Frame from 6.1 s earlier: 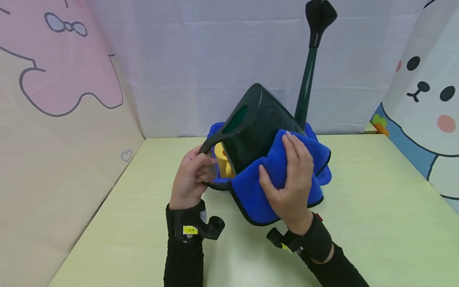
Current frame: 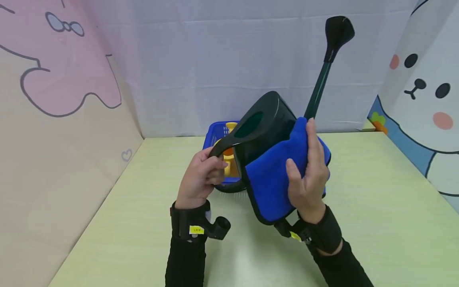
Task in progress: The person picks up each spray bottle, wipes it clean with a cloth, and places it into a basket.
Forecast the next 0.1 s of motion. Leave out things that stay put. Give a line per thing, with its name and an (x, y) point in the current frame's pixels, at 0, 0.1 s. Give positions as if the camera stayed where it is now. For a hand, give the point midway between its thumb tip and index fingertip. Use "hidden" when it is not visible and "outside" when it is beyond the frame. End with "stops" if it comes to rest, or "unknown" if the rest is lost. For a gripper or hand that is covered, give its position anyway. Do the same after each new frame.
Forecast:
right hand: (298, 141) (288, 148)

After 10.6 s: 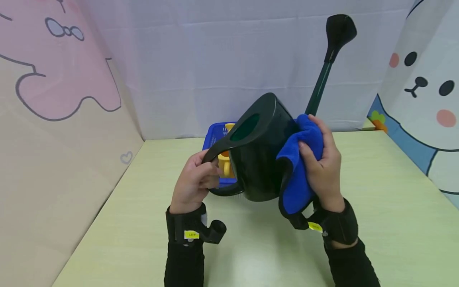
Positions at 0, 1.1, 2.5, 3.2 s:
dark green watering can: (266, 143) (259, 135) (260, 135) (262, 141)
blue cloth: (297, 163) (274, 171) (269, 181) (299, 164)
left hand: (215, 167) (213, 165) (209, 166) (206, 171)
right hand: (305, 128) (269, 153) (244, 175) (309, 138)

